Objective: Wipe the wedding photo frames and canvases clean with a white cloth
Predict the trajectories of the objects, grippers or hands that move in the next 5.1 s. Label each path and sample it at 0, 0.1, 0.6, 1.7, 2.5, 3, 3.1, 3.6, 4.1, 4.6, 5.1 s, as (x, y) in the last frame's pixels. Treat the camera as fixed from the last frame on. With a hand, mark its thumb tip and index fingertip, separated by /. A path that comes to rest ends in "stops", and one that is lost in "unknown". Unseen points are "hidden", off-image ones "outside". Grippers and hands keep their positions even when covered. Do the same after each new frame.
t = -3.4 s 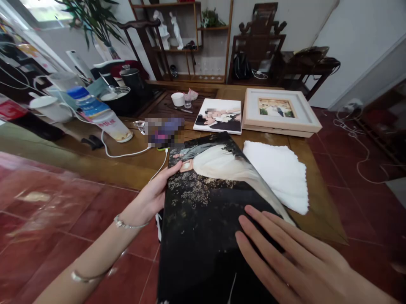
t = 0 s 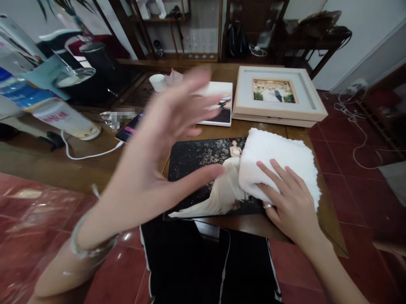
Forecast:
large dark glossy wedding photo panel: (223, 176) (223, 176) (227, 169) (225, 169) (234, 170) (214, 165) (212, 165) (201, 161) (230, 171) (199, 165) (204, 161)
white cloth: (279, 165) (280, 165) (269, 145) (267, 159) (272, 140) (254, 165) (257, 147) (237, 162) (247, 141) (235, 157) (241, 155)
left hand: (201, 166)/(192, 130) (202, 174)/(193, 139) (206, 169)/(202, 144) (203, 168)/(203, 148) (198, 164)/(201, 146) (196, 161)/(200, 144) unknown
right hand: (272, 196)/(256, 185) (276, 194)/(257, 181) (266, 170)/(247, 158) (261, 180)/(245, 171) (267, 163)/(250, 155) (251, 195)/(231, 186) (251, 172)/(233, 163) (225, 191)/(213, 183) (241, 163)/(228, 158) (228, 195)/(216, 186) (231, 189)/(219, 179)

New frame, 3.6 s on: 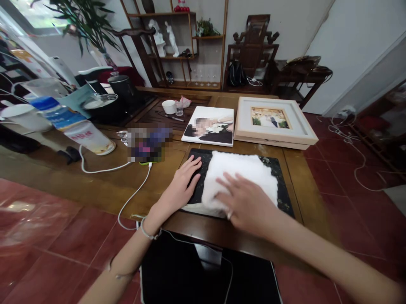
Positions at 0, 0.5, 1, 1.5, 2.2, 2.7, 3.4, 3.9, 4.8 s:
large dark glossy wedding photo panel: (206, 179) (233, 189) (204, 183) (208, 179) (216, 172) (219, 165) (229, 168) (226, 169) (210, 164)
white cloth: (240, 182) (249, 163) (241, 182) (246, 181) (250, 165) (253, 164) (264, 163) (259, 159) (243, 175)
left hand: (199, 175)/(205, 164) (209, 164)/(209, 154) (205, 163)/(207, 149) (212, 174)/(214, 155) (214, 170)/(214, 151) (214, 164)/(214, 147) (213, 170)/(211, 151) (212, 169)/(213, 151) (206, 164)/(211, 151)
right hand: (228, 210)/(217, 200) (243, 182)/(230, 177) (231, 214)/(219, 204) (233, 207)/(222, 197) (239, 189)/(229, 181) (244, 187)/(233, 181) (257, 183)/(246, 183) (248, 180)/(235, 171) (235, 198)/(225, 194)

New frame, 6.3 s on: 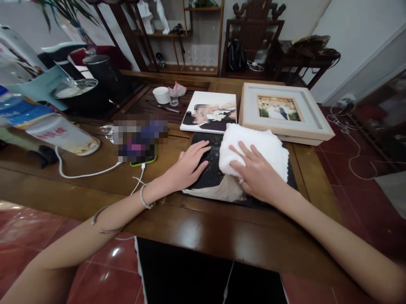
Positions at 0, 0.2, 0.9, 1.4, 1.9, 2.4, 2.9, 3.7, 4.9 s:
white cloth: (254, 154) (248, 190) (249, 193) (263, 155) (251, 162) (236, 187) (258, 154) (231, 174) (285, 157)
right hand: (242, 177)/(229, 168) (231, 220)/(220, 209) (232, 223)/(220, 212) (250, 174)/(237, 166) (242, 186)/(227, 177) (226, 219)/(212, 212) (244, 177)/(232, 171) (225, 206)/(209, 201) (278, 167)/(277, 171)

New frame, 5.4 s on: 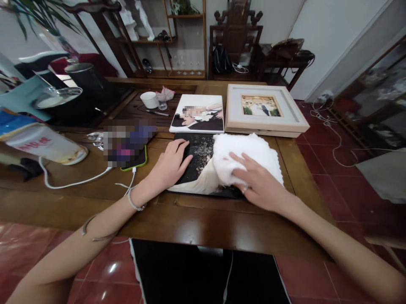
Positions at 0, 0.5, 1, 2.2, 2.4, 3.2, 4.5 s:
white cloth: (247, 160) (264, 145) (251, 182) (233, 173) (247, 143) (240, 147) (241, 150)
left hand: (192, 156)/(191, 144) (194, 157)/(194, 145) (194, 157)/(194, 144) (188, 156)/(198, 147) stops
right hand: (241, 187)/(230, 186) (258, 162)/(253, 163) (255, 208)/(246, 211) (226, 198)/(214, 195) (235, 159)/(227, 157) (227, 166)/(219, 161) (227, 164)/(222, 164)

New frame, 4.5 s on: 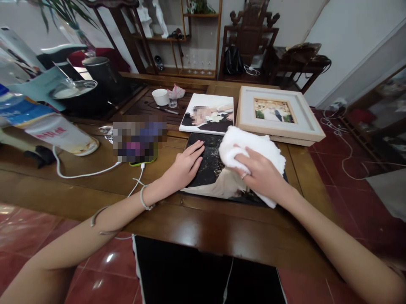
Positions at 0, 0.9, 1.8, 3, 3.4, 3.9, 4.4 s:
white cloth: (252, 155) (243, 152) (214, 141) (279, 155) (262, 178) (253, 189) (248, 150)
left hand: (201, 159)/(208, 148) (201, 153)/(206, 142) (204, 162)/(212, 155) (204, 163)/(210, 153) stops
right hand: (237, 168)/(232, 168) (228, 171)/(221, 170) (201, 140)/(197, 143) (274, 169)/(274, 176) (258, 197)/(250, 200) (247, 216)/(239, 218) (233, 166)/(227, 167)

